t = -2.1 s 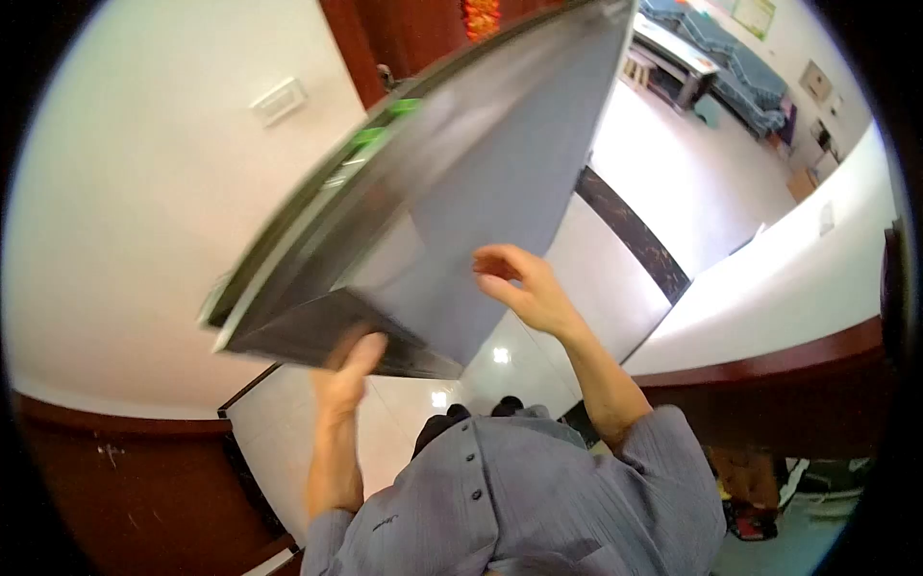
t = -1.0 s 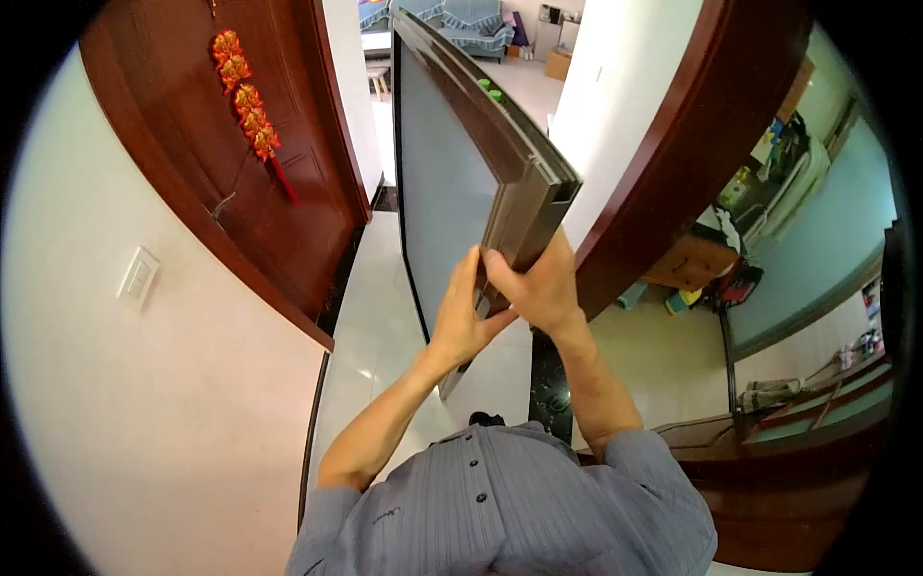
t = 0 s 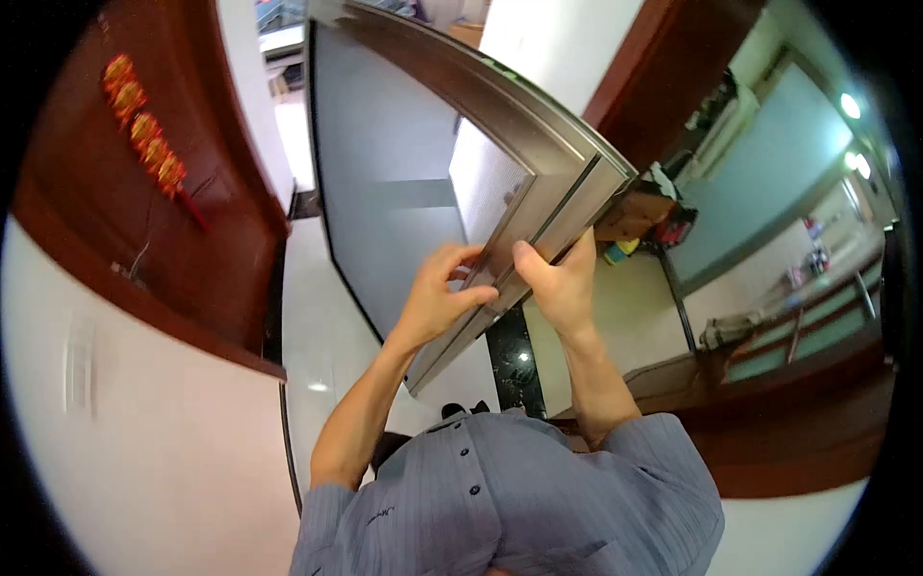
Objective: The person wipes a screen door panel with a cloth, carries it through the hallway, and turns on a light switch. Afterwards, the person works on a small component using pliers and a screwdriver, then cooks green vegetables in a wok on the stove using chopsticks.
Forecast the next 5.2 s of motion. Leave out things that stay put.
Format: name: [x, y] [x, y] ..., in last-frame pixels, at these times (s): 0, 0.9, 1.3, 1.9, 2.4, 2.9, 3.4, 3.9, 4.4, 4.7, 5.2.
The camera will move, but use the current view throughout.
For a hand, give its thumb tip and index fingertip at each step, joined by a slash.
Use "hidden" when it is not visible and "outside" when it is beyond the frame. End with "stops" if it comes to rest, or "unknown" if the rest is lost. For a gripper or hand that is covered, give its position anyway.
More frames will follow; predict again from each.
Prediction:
metal-framed screen door panels: [425, 180] [411, 195] [422, 187] [391, 148] [372, 144] [370, 145] [370, 124] [378, 127] [380, 138] [391, 156] [397, 164]
left hand: [493, 293]/[486, 251] [568, 125]/[550, 83] [571, 129]/[557, 89] [515, 147]/[502, 86] [473, 178]/[459, 94] [445, 187]/[441, 91] [472, 174]/[458, 90] [490, 170]/[479, 90] [514, 155]/[500, 88] [534, 141]/[517, 84] [544, 125]/[523, 75]
right hand: [521, 243]/[542, 201] [530, 248]/[566, 230] [493, 297]/[527, 284] [536, 233]/[594, 219] [483, 279]/[564, 254] [464, 305]/[542, 264] [515, 273]/[620, 219] [556, 223]/[604, 173] [559, 226]/[646, 175] [526, 257]/[604, 235] [497, 296]/[541, 284]

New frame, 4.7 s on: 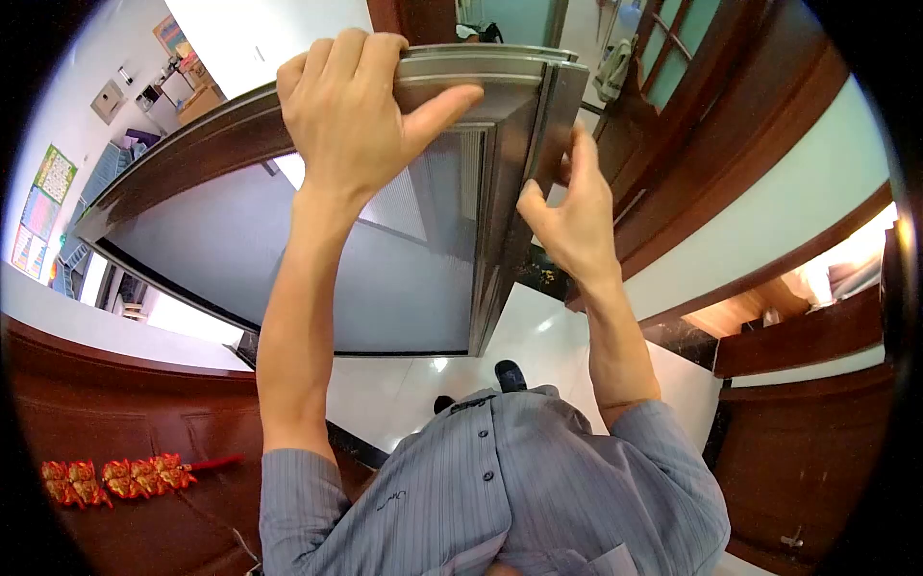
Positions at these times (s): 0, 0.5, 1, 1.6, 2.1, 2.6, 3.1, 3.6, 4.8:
metal-framed screen door panels: [353, 230] [346, 232] [358, 219] [403, 214] [343, 230] [330, 246] [249, 250] [254, 245] [207, 182]
left hand: [473, 94]/[403, 59] [465, 74]/[401, 47] [469, 75]/[408, 42] [461, 81]/[410, 44] [449, 83]/[391, 51] [431, 84]/[374, 58] [130, 167]/[127, 173] [99, 192]/[101, 196] [122, 232]/[133, 221]
right hand: [534, 182]/[569, 114] [511, 228]/[528, 187] [501, 271]/[508, 244] [505, 206]/[522, 159] [489, 299]/[486, 274] [500, 228]/[498, 209] [530, 219]/[534, 207] [528, 238]/[527, 233] [477, 254]/[483, 243]

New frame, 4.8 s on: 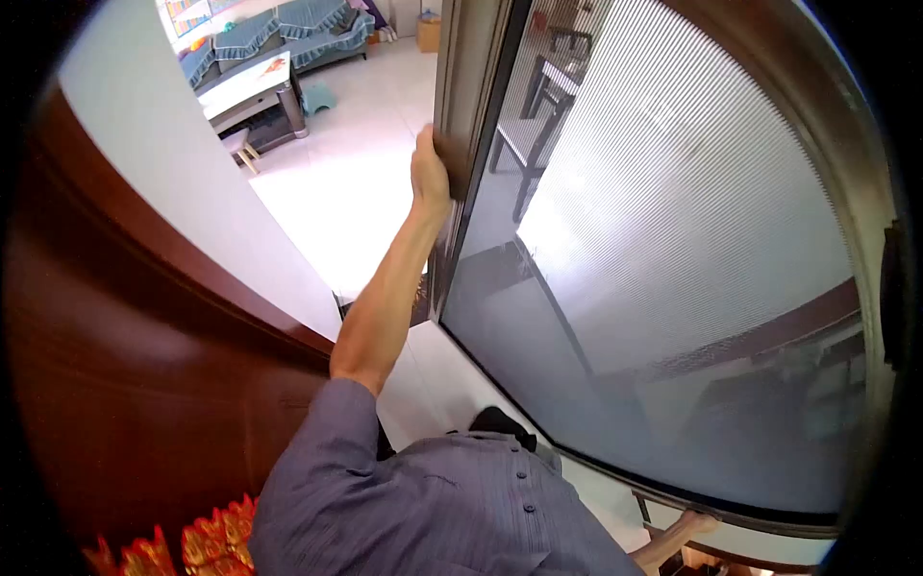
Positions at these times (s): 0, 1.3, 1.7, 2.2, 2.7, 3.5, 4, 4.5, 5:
metal-framed screen door panels: [649, 266] [447, 44] [452, 38] [444, 27] [430, 11] [424, 10] [422, 15] outside outside
left hand: [422, 128]/[452, 135] [335, 26]/[339, 30] [358, 17]/[365, 16] [375, 7]/[376, 10] outside/[381, 1] outside [372, 2]/[374, 2] outside outside
right hand: [725, 507]/[724, 494] [582, 179]/[583, 178] [547, 152]/[551, 151] [518, 129]/[523, 130] [479, 76]/[484, 79] [488, 56]/[492, 58] [466, 49]/[467, 47] outside outside

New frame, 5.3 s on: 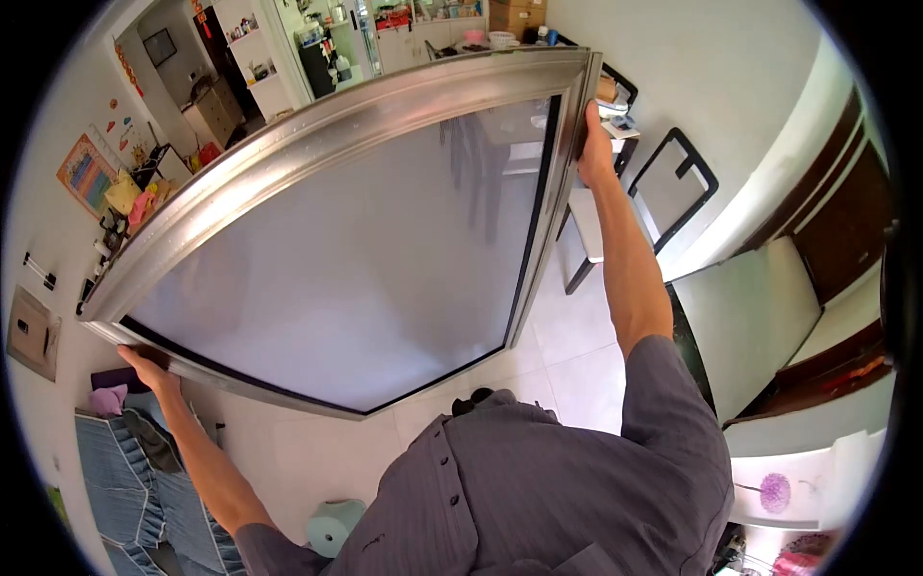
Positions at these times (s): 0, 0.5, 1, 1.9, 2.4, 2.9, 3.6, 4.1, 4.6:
metal-framed screen door panels: [368, 252] [367, 266] [358, 267] [374, 318] [335, 193] [288, 152] [279, 105] [281, 90] [274, 86]
left hand: [119, 347]/[132, 332] [119, 345]/[135, 338] [120, 347]/[136, 341] [187, 409]/[190, 399] [144, 297]/[149, 289] [133, 238]/[137, 231] [171, 145]/[176, 139] [189, 123]/[192, 120] [196, 107]/[200, 105]
right hand: [592, 103]/[573, 105] [585, 102]/[565, 103] [582, 107]/[563, 107] [602, 225]/[591, 217] [560, 158]/[548, 151] [461, 85]/[453, 84] [392, 48]/[390, 47] [358, 36]/[354, 37] [342, 36]/[341, 38]

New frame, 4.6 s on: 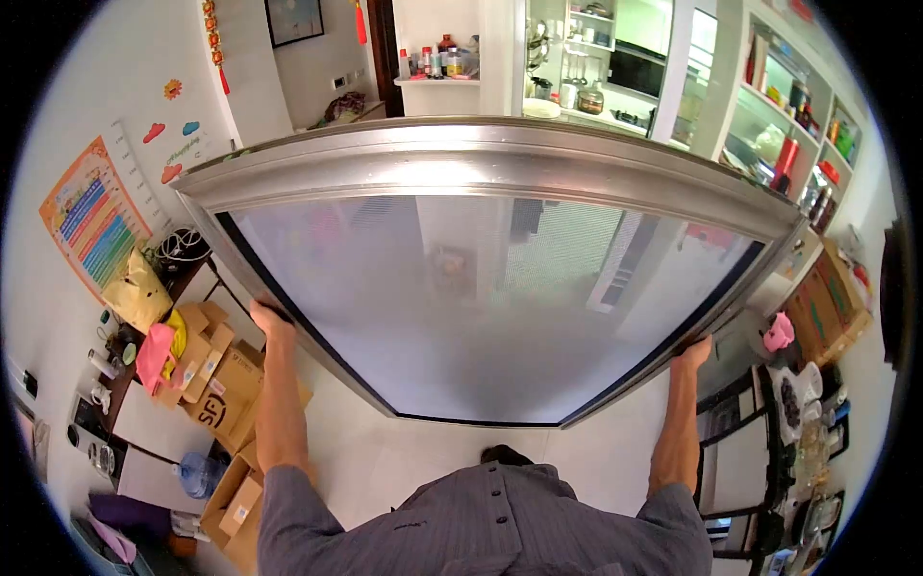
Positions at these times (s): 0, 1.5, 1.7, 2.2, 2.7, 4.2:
metal-framed screen door panels: [483, 288] [469, 158] [471, 157] [471, 162] [450, 156] [450, 156]
left hand: [255, 296]/[266, 297] [346, 165]/[352, 168] [350, 163]/[355, 166] [349, 167]/[354, 176] [374, 360]/[375, 370] [299, 237]/[300, 242]
right hand: [708, 329]/[698, 319] [610, 197]/[605, 194] [607, 194]/[600, 194] [600, 203]/[596, 206] [499, 359]/[505, 364] [318, 221]/[331, 208]

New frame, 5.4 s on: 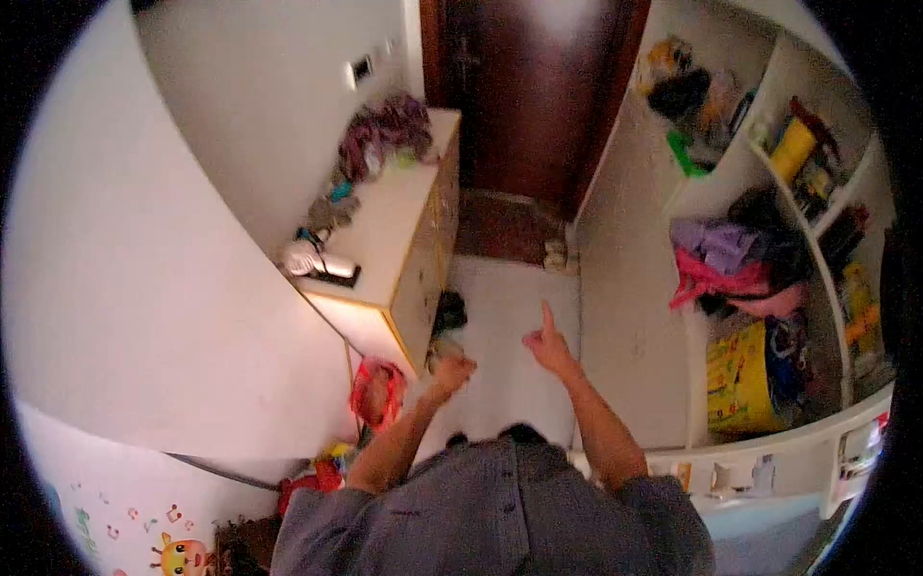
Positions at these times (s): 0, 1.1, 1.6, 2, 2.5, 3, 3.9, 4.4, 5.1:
left hand: [475, 364]/[472, 369] [508, 148]/[505, 156] [478, 91]/[473, 94] [452, 86]/[446, 88] [443, 77]/[437, 80] stops
right hand: [525, 340]/[548, 303] [501, 110]/[499, 86] [461, 69]/[456, 50] [419, 52]/[413, 36] [406, 53]/[398, 36] [405, 60]/[395, 44] [404, 50]/[399, 34] [405, 54]/[399, 37] [402, 58]/[395, 42]

